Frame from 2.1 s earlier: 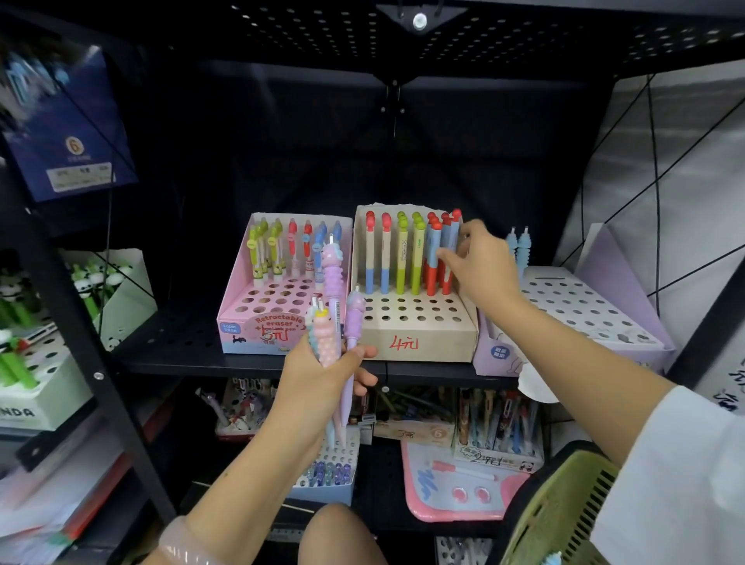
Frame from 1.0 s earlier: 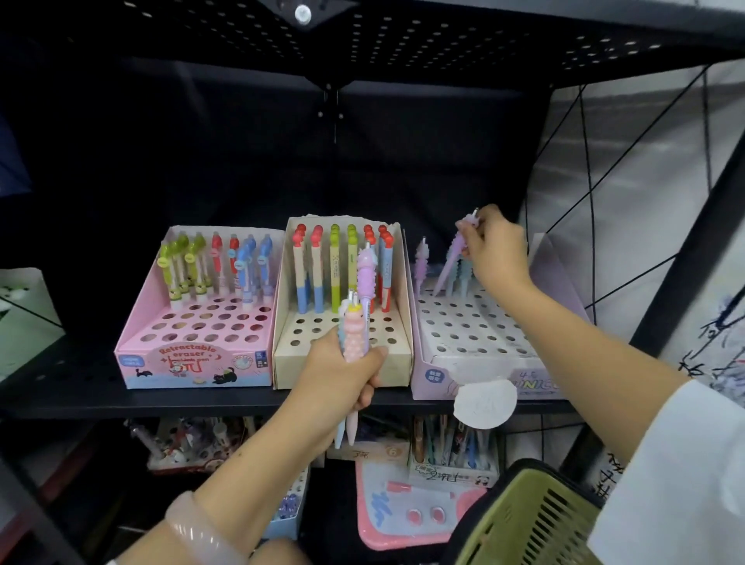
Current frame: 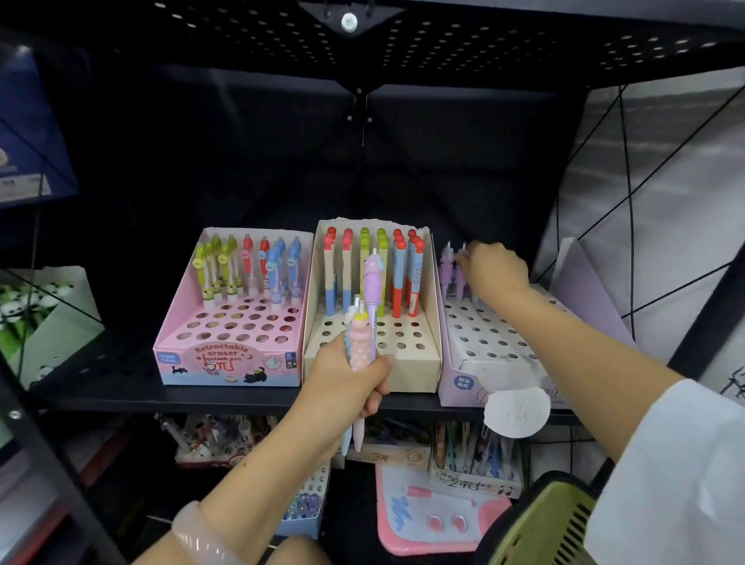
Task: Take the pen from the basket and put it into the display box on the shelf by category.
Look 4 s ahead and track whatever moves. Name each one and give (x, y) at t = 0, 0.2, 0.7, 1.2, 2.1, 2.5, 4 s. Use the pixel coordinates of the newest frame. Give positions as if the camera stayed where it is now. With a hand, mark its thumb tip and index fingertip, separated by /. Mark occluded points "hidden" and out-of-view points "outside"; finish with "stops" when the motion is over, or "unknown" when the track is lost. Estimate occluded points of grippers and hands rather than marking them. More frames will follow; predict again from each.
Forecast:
purple unicorn pen: (372, 294) (373, 298) (473, 236) (459, 259) (452, 273) stops
pink unicorn pen: (360, 363) (358, 367) (370, 375) (373, 363) (405, 339) (486, 269) hidden
blue unicorn pen: (348, 359) (348, 361) (356, 378) (355, 380) (386, 369) (404, 349) (474, 273)
left hand: (386, 352)/(378, 362) (385, 357)/(378, 368) (403, 368)/(384, 354) (389, 367)/(386, 344) (405, 338)/(410, 325) (429, 320)/(434, 309) (429, 315)/(436, 291)
right hand: (464, 249)/(473, 261) (446, 230)/(443, 244) (487, 201)/(487, 204) (457, 237)/(467, 233) (412, 291)/(400, 316) (514, 234)/(502, 243) (496, 237)/(489, 236)

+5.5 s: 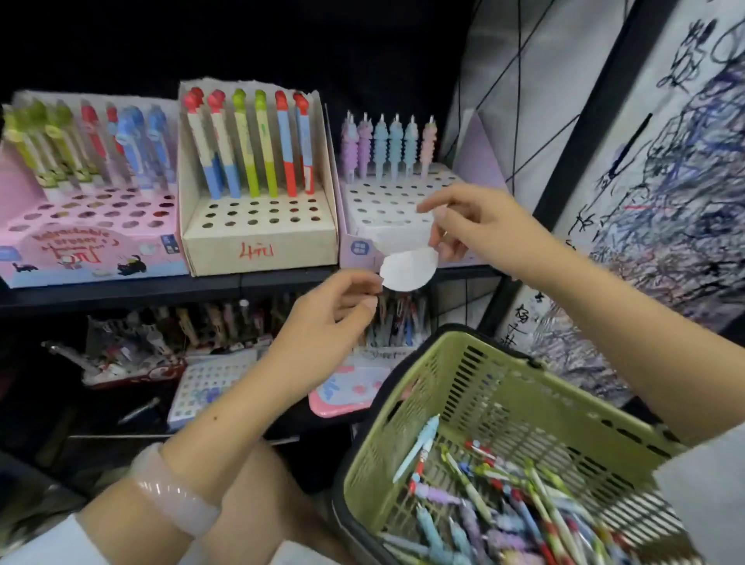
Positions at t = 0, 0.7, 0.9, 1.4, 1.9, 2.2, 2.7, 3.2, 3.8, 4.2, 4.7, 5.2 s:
pink unicorn pen: hidden hidden hidden hidden hidden hidden hidden (513, 530) (518, 532) (503, 487) (518, 497) (484, 452)
blue unicorn pen: hidden hidden hidden hidden hidden hidden hidden hidden hidden (479, 504) (486, 500) (457, 490)
purple unicorn pen: hidden hidden hidden hidden hidden hidden hidden hidden hidden (472, 401) (488, 408) (473, 386)
purple unicorn pen: hidden hidden hidden hidden hidden hidden hidden hidden hidden (449, 390) (465, 388) (458, 384)
blue unicorn pen: hidden hidden hidden hidden hidden (521, 535) (501, 518) (467, 432) (456, 403) (430, 377) (448, 373) (439, 367)
pink unicorn pen: hidden hidden hidden hidden hidden hidden hidden hidden hidden (456, 488) (459, 490) (433, 498)
pink unicorn pen: hidden hidden hidden hidden hidden hidden hidden (457, 531) (445, 524) (448, 487) stops
left hand: (374, 299)/(389, 282) (420, 430)/(437, 419) (419, 429)/(437, 420) (418, 433)/(434, 424) (418, 432)/(432, 426) (417, 434)/(434, 427) (421, 431)/(436, 428) (511, 461)/(491, 420) (501, 483)/(485, 399) (496, 438)/(472, 369) (500, 433)/(487, 374) (499, 440)/(481, 363)
right hand: (434, 208)/(415, 208) outside/(457, 498) outside/(473, 512) outside outside/(481, 552) outside/(482, 558) (497, 529)/(497, 513) (456, 410)/(450, 416) (451, 379)/(447, 394) (492, 341)/(466, 340) (503, 361)/(479, 387) (489, 338)/(455, 371)

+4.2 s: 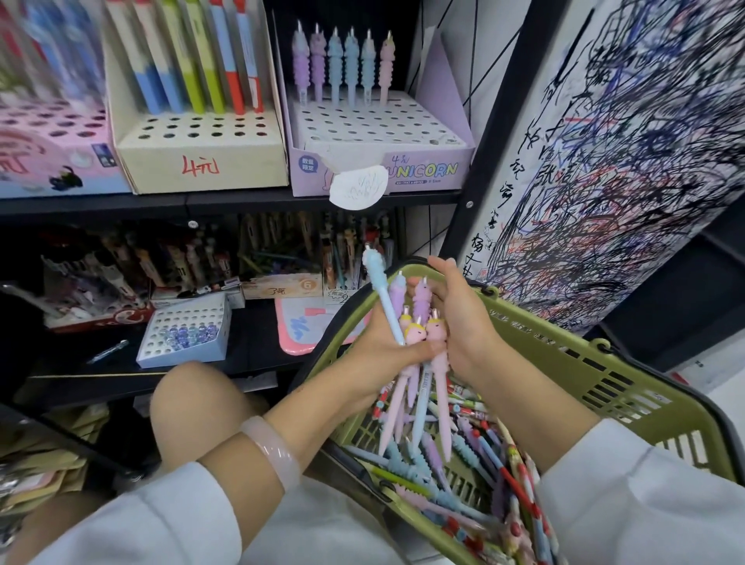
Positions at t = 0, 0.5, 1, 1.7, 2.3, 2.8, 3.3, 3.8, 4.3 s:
pink unicorn pen: (441, 382) (453, 388) (424, 351) (375, 226) (419, 22) (406, 54) (374, 9) stops
blue unicorn pen: (423, 402) (428, 397) (402, 389) (351, 231) (292, 99) (284, 95) (290, 107) (353, 45) (338, 76)
purple unicorn pen: (420, 315) (434, 318) (420, 298) (337, 160) (274, 18) (267, 18) (274, 32) (265, 52) (257, 46)
purple unicorn pen: (399, 305) (413, 301) (406, 297) (315, 157) outside (236, 2) (245, 18) (235, 30) (223, 19)
blue unicorn pen: (384, 297) (400, 292) (390, 284) (292, 142) outside (218, 6) (228, 23) (218, 30) (210, 29)
pink unicorn pen: (403, 390) (404, 390) (380, 398) hidden hidden hidden hidden hidden hidden
pink unicorn pen: (396, 390) (394, 390) (392, 389) (328, 268) (268, 140) (264, 131) (270, 139) (261, 146) (252, 143)
left hand: (440, 344)/(422, 286) (442, 338)/(434, 288) (440, 342)/(428, 275) (362, 210)/(337, 131) (307, 75)/outside (290, 69)/(267, 8) (298, 78)/(285, 29) (283, 88)/(268, 40) (278, 90)/(263, 35)
right hand: (441, 259)/(416, 259) (449, 275)/(427, 300) (438, 254)/(403, 286) (391, 189)/(385, 178) outside (410, 30)/(414, 41) (286, 41)/(283, 70) outside/(367, 6) (334, 59)/(346, 69)

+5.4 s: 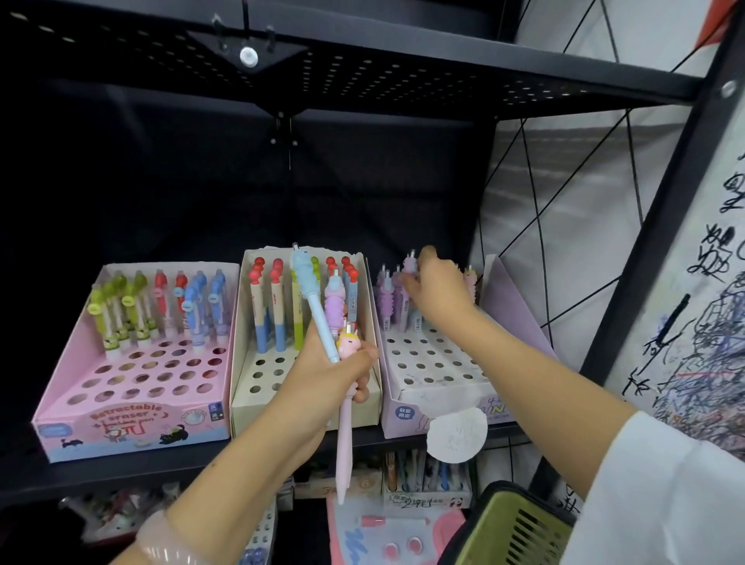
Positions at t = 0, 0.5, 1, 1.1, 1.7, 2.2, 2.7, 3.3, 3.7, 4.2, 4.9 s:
purple unicorn pen: (335, 309) (343, 314) (411, 282) (408, 290) (390, 307) stops
blue unicorn pen: (315, 303) (324, 310) (326, 312) (328, 313) (328, 314) (444, 246) (436, 290) (432, 300) stops
pink unicorn pen: hidden hidden hidden hidden hidden hidden (349, 408) (363, 405) (386, 397) (467, 265) (487, 292)
pink unicorn pen: (346, 410) (350, 419) (349, 419) (350, 420) (342, 421) (346, 418) (343, 405) (346, 411) (368, 404) (379, 368) (361, 362)
left hand: (376, 349)/(363, 312) (381, 358)/(377, 319) (379, 360)/(372, 335) (380, 362)/(374, 337) (377, 367)/(373, 340) (372, 354)/(376, 329) (353, 339)/(363, 320) (364, 339)/(348, 289) (381, 327)/(375, 297) (376, 298)/(377, 308) (364, 306)/(379, 306)
right hand: (402, 269)/(418, 265) (339, 294)/(343, 323) (410, 258)/(417, 266) (403, 273)/(412, 279) (371, 259)/(379, 277) (450, 221)/(453, 228) (433, 278)/(445, 277) (351, 339)/(341, 344) (376, 313)/(368, 311) (487, 222)/(486, 223) (494, 276)/(493, 274)

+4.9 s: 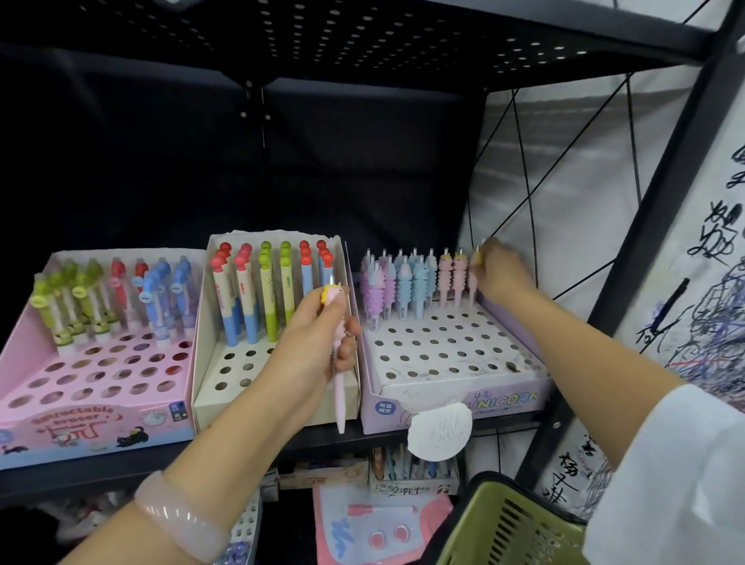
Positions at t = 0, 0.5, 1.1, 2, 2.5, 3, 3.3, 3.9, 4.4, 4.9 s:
pink unicorn pen: (338, 355) (354, 357) (466, 269) (450, 286) stops
green eraser pen: hidden hidden hidden hidden hidden hidden outside outside (477, 514) (323, 400)
red eraser pen: hidden hidden hidden hidden hidden hidden hidden outside (476, 564) (314, 472)
blue eraser pen: hidden hidden hidden hidden hidden hidden hidden outside (444, 510) (276, 430)
left hand: (340, 294)/(356, 294) (345, 320)/(353, 293) (361, 326)/(360, 306) (376, 395)/(396, 371) outside outside outside outside outside/(491, 564) (301, 498)/(319, 497)
right hand: (482, 260)/(481, 258) (343, 306)/(347, 329) (469, 239)/(475, 243) (473, 321)/(459, 322) outside outside outside outside (440, 496)/(418, 517) (324, 375)/(316, 400)

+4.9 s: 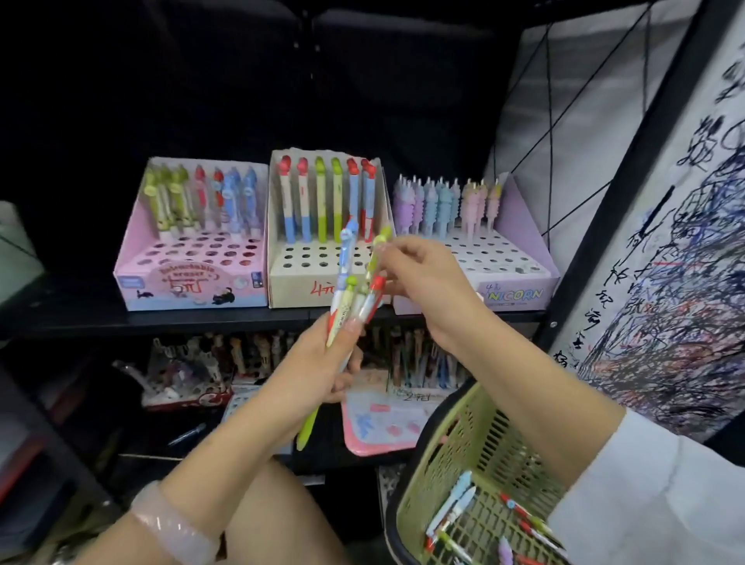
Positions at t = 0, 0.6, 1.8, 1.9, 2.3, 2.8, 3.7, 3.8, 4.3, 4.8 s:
green eraser pen: (374, 262) (209, 175) (168, 196) stops
red eraser pen: (367, 309) (136, 240) (106, 262) (123, 216) (195, 175) (208, 201) stops
blue eraser pen: (342, 274) (71, 182) (14, 198) (28, 201) (77, 221) (81, 219) (202, 166) (215, 177) (227, 196) (228, 217)
green and cream pen: (327, 361) (116, 300) (91, 307) (95, 307) (99, 319) (101, 319) (151, 313) (158, 303) (175, 302) (165, 289)
left hand: (361, 313)/(370, 327) (141, 249)/(163, 269) (110, 244)/(148, 260) (114, 251)/(148, 264) (128, 273)/(142, 286) (126, 270)/(143, 290) (154, 275)/(170, 282) (159, 265)/(179, 269) (176, 277)/(189, 275) (167, 263)/(186, 256)
right hand: (375, 245)/(370, 258) (214, 138)/(223, 142) (116, 203)/(107, 204) (138, 156)/(139, 158) (192, 136)/(213, 135) (205, 177)/(220, 166) (225, 136)/(238, 129) (231, 147)/(245, 139) (238, 180)/(254, 179) (204, 170)/(212, 177)

